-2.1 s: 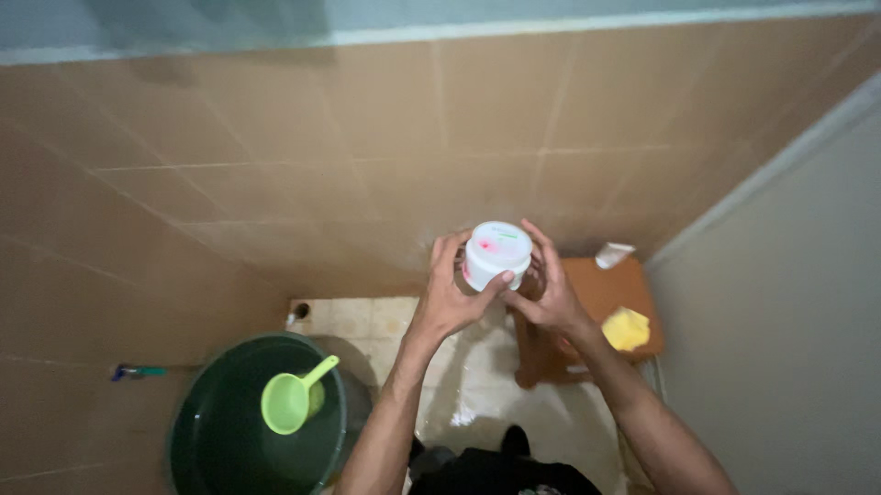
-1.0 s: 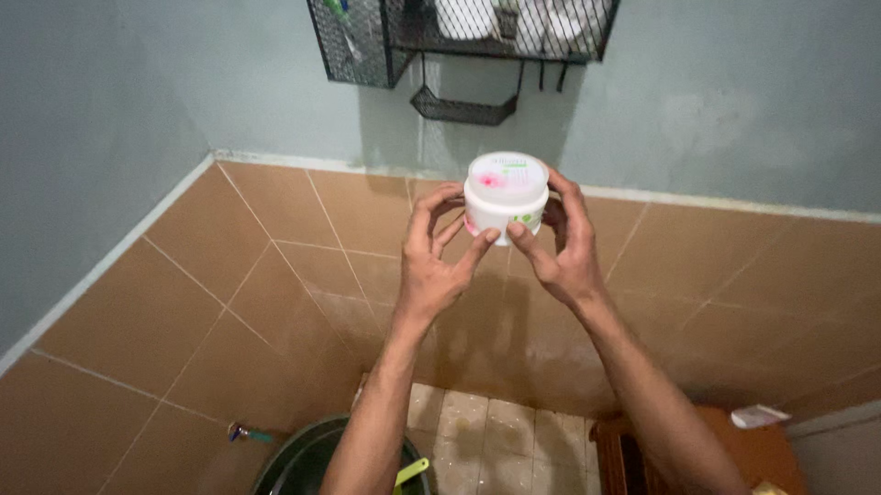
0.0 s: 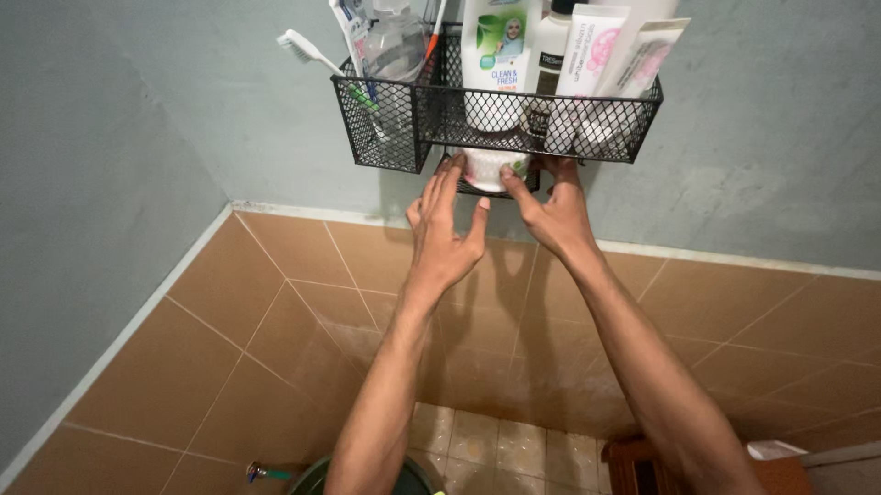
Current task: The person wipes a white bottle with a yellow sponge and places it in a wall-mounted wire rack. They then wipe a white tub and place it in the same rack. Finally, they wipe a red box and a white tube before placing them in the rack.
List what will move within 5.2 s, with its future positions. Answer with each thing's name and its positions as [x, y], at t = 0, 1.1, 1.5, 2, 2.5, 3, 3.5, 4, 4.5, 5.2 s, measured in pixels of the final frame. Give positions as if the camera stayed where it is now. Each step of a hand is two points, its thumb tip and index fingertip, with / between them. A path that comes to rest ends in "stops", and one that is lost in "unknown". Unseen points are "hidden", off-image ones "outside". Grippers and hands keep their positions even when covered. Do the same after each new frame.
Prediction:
white tub with pink flower label: [496, 166] [493, 155] [498, 157] [497, 157] [493, 156] [482, 154] [478, 153] [472, 130] hidden hidden
left hand: [484, 206]/[457, 160] [485, 207]/[454, 155] [484, 210]/[459, 158] [483, 213]/[456, 157] [477, 205]/[447, 141] [470, 203]/[441, 138] [467, 213]/[442, 145] [474, 262]/[451, 208] [527, 359]/[521, 315] outside
right hand: [505, 174]/[533, 144] [506, 174]/[530, 143] [505, 174]/[528, 133] [507, 180]/[533, 144] [511, 183]/[543, 145] [512, 194]/[533, 156] [502, 202]/[515, 156] [523, 237]/[542, 195] [565, 362]/[582, 328] outside

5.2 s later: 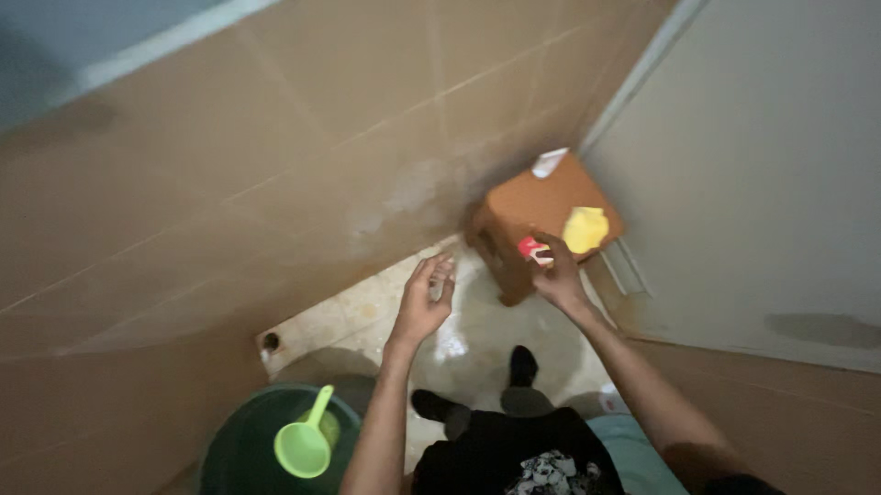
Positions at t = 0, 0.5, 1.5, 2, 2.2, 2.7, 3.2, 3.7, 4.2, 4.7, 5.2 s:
red air freshener packet: [533, 249] [533, 249] [516, 239] [490, 231] [473, 240] [409, 283] [357, 284] [257, 319] [99, 380] [55, 378] outside
left hand: [451, 278]/[450, 254] [487, 278]/[488, 262] [478, 276]/[479, 264] [457, 245]/[451, 227] [446, 252]/[438, 222] [385, 288]/[361, 267] [351, 312]/[343, 295] [206, 333]/[218, 325] [25, 407]/[37, 386] outside outside
right hand: [532, 263]/[539, 237] [550, 248]/[553, 235] [513, 250]/[528, 241] [500, 230]/[500, 224] [484, 239]/[486, 232] [416, 262]/[415, 260] [362, 254]/[368, 264] [259, 309]/[253, 298] [33, 379]/[30, 367] outside outside

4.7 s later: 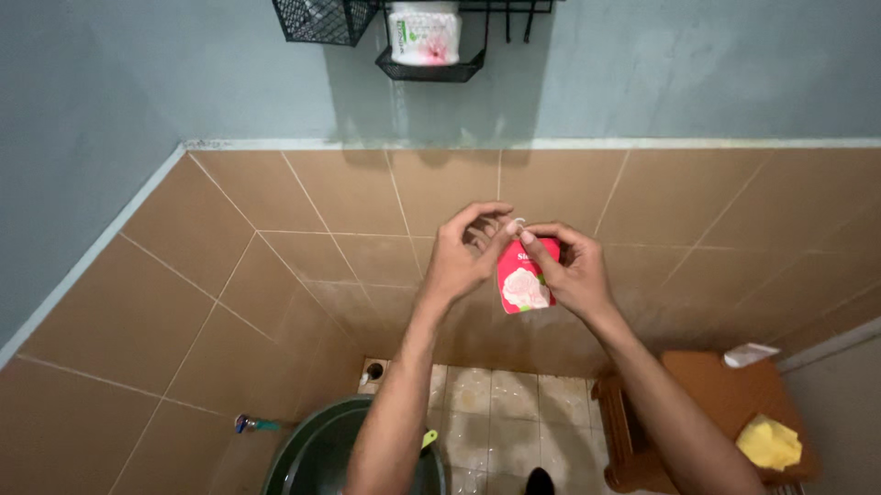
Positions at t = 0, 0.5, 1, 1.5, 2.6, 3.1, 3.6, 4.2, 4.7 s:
red air freshener packet: [526, 275] [540, 214] [538, 133] [530, 103] [530, 99] [529, 111] stops
white tube: [749, 355] [749, 355] [749, 355] [749, 355] [749, 355] [749, 355] [749, 355] [749, 355] [748, 384]
left hand: [513, 229]/[510, 212] [540, 155]/[535, 149] [526, 126]/[521, 129] [515, 100]/[517, 102] [498, 137]/[496, 137] [539, 240]/[540, 236] [646, 353]/[646, 353] [716, 398]/[719, 397] [718, 398]/[718, 395]
right hand: [526, 239]/[521, 233] [550, 185]/[543, 180] [554, 100]/[546, 98] [545, 65]/[538, 65] [547, 117]/[568, 98] [562, 245]/[575, 228] [728, 388]/[745, 380] [795, 400]/[800, 382] [776, 396]/[765, 380]

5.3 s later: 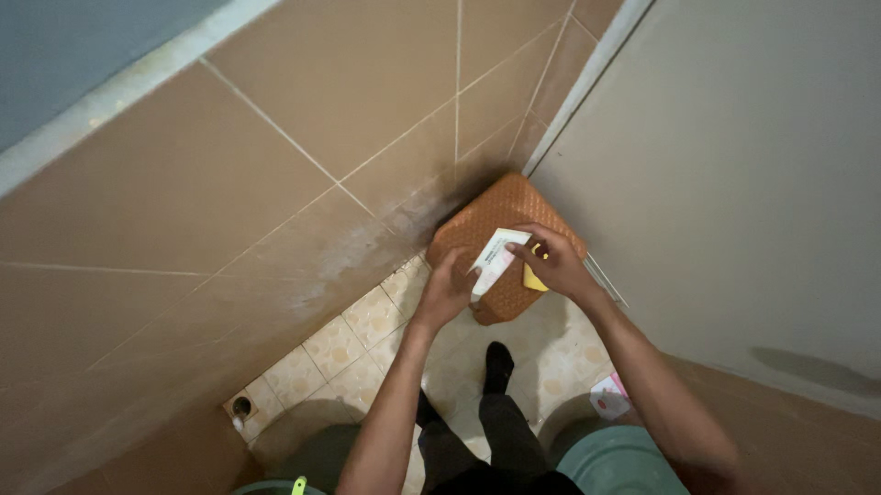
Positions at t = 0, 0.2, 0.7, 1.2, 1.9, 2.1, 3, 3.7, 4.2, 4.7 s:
white tube: [497, 260] [498, 258] [457, 264] [446, 268] [389, 295] [349, 309] [225, 384] [171, 376] [177, 374] [184, 374]
yellow sponge cloth: [534, 272] [534, 272] [540, 264] [529, 266] [418, 318] [378, 356] [238, 394] [185, 390] [174, 384] [180, 388]
left hand: [478, 269]/[471, 248] [484, 276]/[484, 269] [452, 281]/[451, 274] [439, 281]/[442, 276] [368, 324]/[376, 292] [330, 346]/[339, 310] [204, 430]/[216, 382] [144, 431]/[156, 376] [147, 428]/[159, 373] [154, 429]/[162, 370]
right hand: [511, 248]/[507, 233] [519, 246]/[519, 228] [533, 256]/[563, 237] [528, 262]/[540, 252] [423, 332]/[395, 306] [396, 375]/[353, 362] [278, 404]/[210, 398] [243, 386]/[161, 397] [231, 385]/[152, 394] [241, 396]/[153, 410]

